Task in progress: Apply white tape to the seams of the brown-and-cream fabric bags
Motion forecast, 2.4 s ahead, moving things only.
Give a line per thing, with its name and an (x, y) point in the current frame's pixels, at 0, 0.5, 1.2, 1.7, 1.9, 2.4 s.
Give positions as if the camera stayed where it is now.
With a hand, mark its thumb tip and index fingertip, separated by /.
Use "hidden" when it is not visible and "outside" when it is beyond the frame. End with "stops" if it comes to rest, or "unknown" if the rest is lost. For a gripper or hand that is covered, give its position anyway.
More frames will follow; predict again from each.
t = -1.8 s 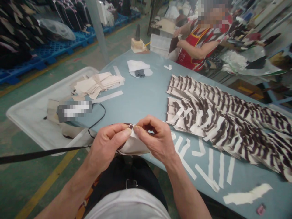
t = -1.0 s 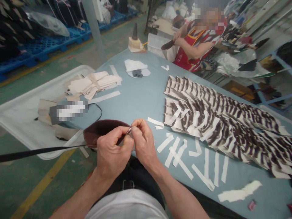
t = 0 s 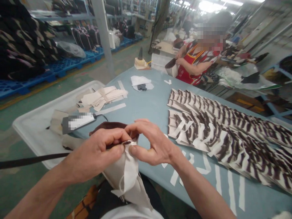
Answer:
brown-and-cream fabric bag: (124, 165) (128, 175) (126, 173) (120, 172) (121, 173) (126, 173)
white tape strip: (130, 167) (128, 177) (125, 172) (128, 180) (126, 184) (120, 188)
left hand: (124, 147)/(126, 154) (123, 147)/(131, 149) (120, 148)/(129, 151) (125, 150)/(123, 163) (125, 154)/(122, 164) (125, 160)/(118, 172)
right hand: (127, 149)/(126, 141) (128, 149)/(139, 152) (130, 148)/(133, 152) (137, 157)/(138, 162) (132, 159)/(134, 163) (127, 166)/(132, 174)

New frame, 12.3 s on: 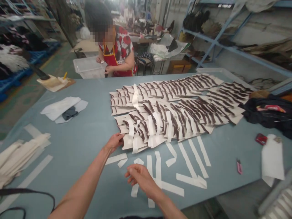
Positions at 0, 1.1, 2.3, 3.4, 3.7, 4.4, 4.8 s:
brown-and-cream fabric bag: (129, 140) outside outside hidden hidden hidden hidden
left hand: (126, 133)/(126, 133) outside outside unknown
right hand: (126, 169)/(126, 171) outside outside unknown

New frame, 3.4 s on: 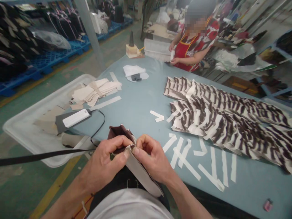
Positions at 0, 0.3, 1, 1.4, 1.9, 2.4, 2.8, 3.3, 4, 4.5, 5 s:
brown-and-cream fabric bag: (135, 159) (136, 165) (138, 188) (138, 196) (137, 187) (122, 153) (133, 155) (135, 138) (140, 128) (141, 127) (140, 138)
white tape strip: (157, 116) (157, 116) (157, 116) (157, 116) (157, 116) (157, 116) (157, 116) (157, 116) (156, 113) (159, 113) (148, 128)
left hand: (131, 150)/(133, 157) (139, 158)/(137, 162) (126, 178)/(128, 183) (127, 177)/(124, 187) (130, 162)/(123, 174) (127, 149)/(128, 154) (133, 136)/(133, 143) (138, 132)/(137, 137) (137, 123)/(137, 129) (139, 118)/(139, 125) (141, 124)/(137, 133)
right hand: (129, 149)/(140, 153) (137, 160)/(142, 162) (133, 181)/(126, 180) (129, 173)/(130, 179) (130, 159)/(129, 157) (128, 153)/(135, 160) (130, 150)/(140, 155) (141, 134)/(142, 139) (156, 120)/(158, 118) (159, 109)/(159, 121) (149, 124)/(145, 129)

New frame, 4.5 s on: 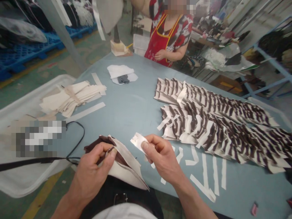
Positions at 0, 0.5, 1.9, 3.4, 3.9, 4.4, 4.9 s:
brown-and-cream fabric bag: (119, 161) (109, 193) (108, 209) (98, 193) (106, 184) (96, 176) (99, 186)
white tape strip: (141, 144) (124, 172) (111, 169) (118, 167) (121, 182) (105, 174) (106, 173)
left hand: (115, 150)/(116, 156) (112, 169)/(108, 181) (105, 170)/(106, 179) (94, 192)/(100, 198) (99, 184)/(107, 182) (101, 174)/(110, 170) (99, 180)/(103, 181)
right hand: (140, 142)/(142, 152) (124, 167)/(120, 173) (110, 181)/(103, 182) (115, 166)/(118, 175) (111, 179)/(116, 184) (102, 174)/(105, 192) (99, 171)/(106, 176)

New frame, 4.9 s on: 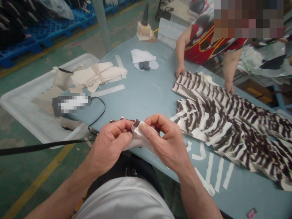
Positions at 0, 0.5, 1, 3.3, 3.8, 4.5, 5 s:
brown-and-cream fabric bag: (136, 137) (136, 139) (131, 143) hidden hidden (151, 182) (162, 205)
white tape strip: (141, 131) (139, 133) (133, 139) hidden hidden (153, 191) outside
left hand: (135, 135)/(137, 137) (131, 138)/(138, 138) (128, 140)/(131, 141) unknown
right hand: (140, 125)/(142, 131) (137, 128)/(141, 134) (132, 134)/(139, 138) unknown

